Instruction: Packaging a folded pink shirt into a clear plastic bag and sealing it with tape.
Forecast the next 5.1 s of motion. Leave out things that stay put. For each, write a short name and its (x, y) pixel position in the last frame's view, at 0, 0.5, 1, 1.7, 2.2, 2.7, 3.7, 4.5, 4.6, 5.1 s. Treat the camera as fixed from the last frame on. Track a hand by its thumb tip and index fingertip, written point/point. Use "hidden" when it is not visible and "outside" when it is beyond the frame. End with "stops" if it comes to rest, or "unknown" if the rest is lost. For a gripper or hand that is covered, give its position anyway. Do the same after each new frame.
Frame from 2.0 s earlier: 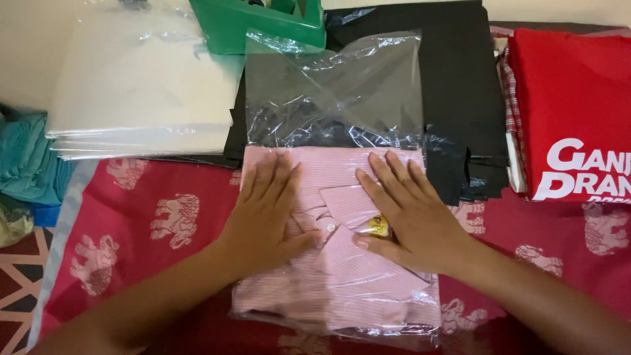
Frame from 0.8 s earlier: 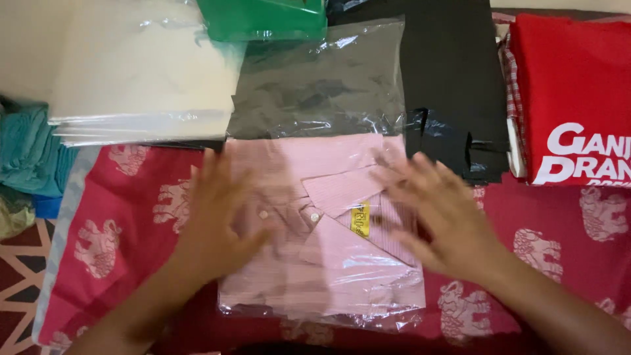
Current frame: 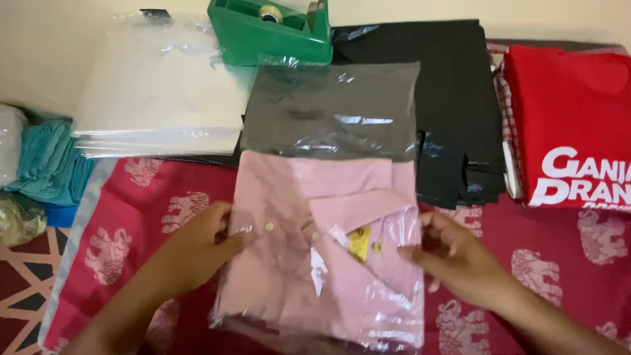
folded pink shirt in clear plastic bag: (325, 235) (350, 193) (333, 202) (325, 205) (324, 202) (325, 199) (328, 197) (340, 196) (340, 196) (347, 178)
left hand: (247, 239)/(243, 217) (260, 247)/(258, 233) (254, 275)/(243, 252) (248, 259)/(242, 244) (247, 271)/(238, 272) (247, 266)/(234, 261) (258, 283)/(238, 252) (265, 274)/(252, 264) (264, 273)/(253, 262) (250, 179)/(234, 201)
right hand: (409, 255)/(405, 238) (441, 266)/(438, 255) (418, 307)/(448, 242) (433, 272)/(448, 269) (427, 277)/(438, 273) (436, 276)/(447, 276) (423, 277)/(446, 244) (437, 279)/(452, 279) (437, 279)/(453, 280) (486, 186)/(485, 203)

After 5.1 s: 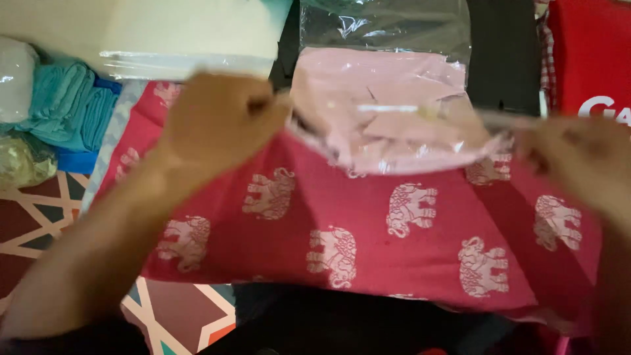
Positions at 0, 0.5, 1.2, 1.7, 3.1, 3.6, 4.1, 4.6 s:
folded pink shirt in clear plastic bag: (385, 110) (371, 98) (365, 110) (378, 106) (395, 63) stops
left hand: (280, 102)/(260, 127) (243, 231)/(204, 244) (276, 124)/(278, 146) (300, 118)/(293, 110) (368, 53)/(361, 6) (346, 21)/(342, 1) (363, 54)/(356, 10) (362, 49)/(356, 10)
right hand: (528, 137)/(523, 156) (595, 169)/(583, 160) (442, 142)/(443, 148) (458, 146)/(454, 149) (376, 70)/(407, 10) (383, 54)/(408, 10) (391, 62)/(410, 15) (390, 57)/(411, 16)

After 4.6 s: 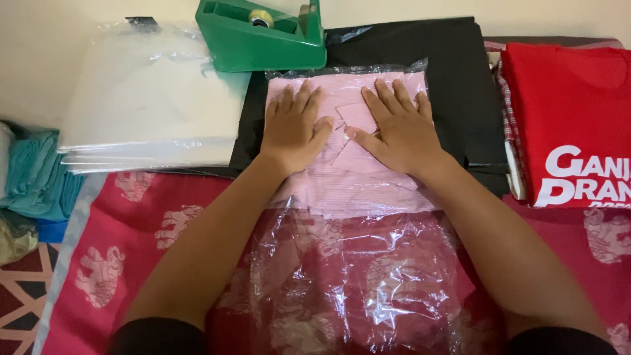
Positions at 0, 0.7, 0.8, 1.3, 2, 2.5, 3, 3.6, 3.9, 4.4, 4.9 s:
left hand: (327, 123)/(318, 90) (329, 163)/(317, 118) (327, 172)/(313, 125) (334, 188)/(309, 121) (288, 214)/(293, 174) (298, 209)/(292, 148) (265, 287)/(271, 219) (346, 141)/(340, 95) (337, 139)/(327, 102) (281, 136)/(281, 136) (260, 183)/(256, 208)
right hand: (351, 132)/(366, 93) (352, 164)/(366, 97) (354, 183)/(366, 127) (353, 184)/(366, 126) (392, 228)/(384, 176) (393, 215)/(390, 162) (417, 273)/(403, 221) (344, 148)/(343, 104) (355, 143)/(359, 105) (435, 131)/(440, 102) (438, 193)/(455, 198)

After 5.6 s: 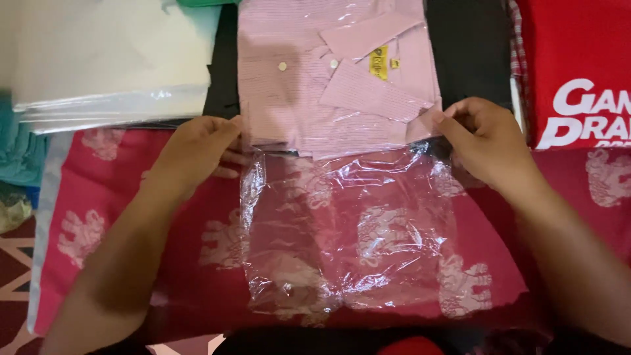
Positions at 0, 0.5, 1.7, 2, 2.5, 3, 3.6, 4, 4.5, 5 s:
folded pink shirt in clear plastic bag: (337, 91) (339, 88) (326, 118) (334, 109) (330, 107) (335, 93) stops
left hand: (241, 122)/(245, 143) (244, 138)/(241, 130) (249, 310)/(237, 296) (233, 305)/(221, 298) (225, 328)/(226, 310) (230, 330)/(211, 329) (310, 87)/(290, 36) (312, 99)/(292, 42) (318, 32)/outside (320, 40)/(304, 2)
right hand: (440, 120)/(443, 128) (431, 132)/(441, 117) (430, 313)/(443, 249) (444, 278)/(454, 264) (457, 303)/(467, 301) (481, 313)/(494, 307) (336, 81)/(349, 28) (340, 92)/(353, 36) (340, 40)/outside (333, 53)/(352, 4)

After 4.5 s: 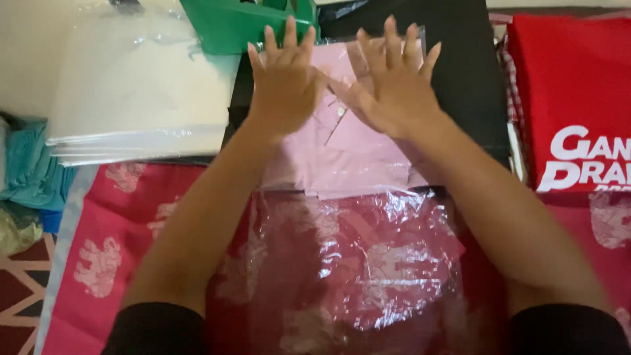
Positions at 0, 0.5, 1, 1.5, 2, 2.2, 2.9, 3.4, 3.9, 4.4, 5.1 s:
folded pink shirt in clear plastic bag: (341, 128) (341, 128) (341, 128) (341, 128) (339, 128) (340, 130) (337, 139) (334, 142) (331, 141) (330, 138) (373, 193)
left hand: (323, 75)/(308, 30) (325, 82)/(310, 48) (259, 167)/(252, 172) (252, 175)/(245, 189) (253, 177)/(255, 180) (246, 186)/(253, 189) (246, 202)/(249, 200) (242, 209)/(245, 211) (240, 208)/(241, 212) (233, 197)/(239, 194) (156, 94)/(185, 109)
right hand: (344, 84)/(364, 33) (337, 95)/(354, 51) (445, 168)/(445, 142) (433, 167)/(441, 161) (424, 177)/(429, 164) (435, 180)/(429, 185) (431, 208)/(432, 210) (435, 208)/(436, 218) (423, 196)/(436, 225) (439, 197)/(433, 205) unknown

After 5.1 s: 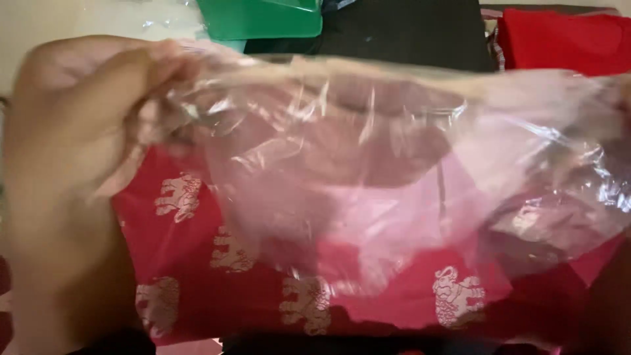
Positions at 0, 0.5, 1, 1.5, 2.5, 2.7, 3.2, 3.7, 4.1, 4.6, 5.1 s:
folded pink shirt in clear plastic bag: (370, 173) (346, 157) (346, 154) (347, 160) (348, 171) (343, 170) (345, 167) (348, 153) (353, 126) stops
left hand: (171, 59)/(197, 77) (265, 59)/(281, 88) (272, 150)/(254, 121) (254, 192)/(237, 148) (223, 228)/(241, 210) (232, 219)/(234, 208) (248, 236)/(245, 209) (267, 222)/(262, 205) (279, 211)/(281, 193) (317, 117)/(303, 68) (328, 164)/(319, 96)

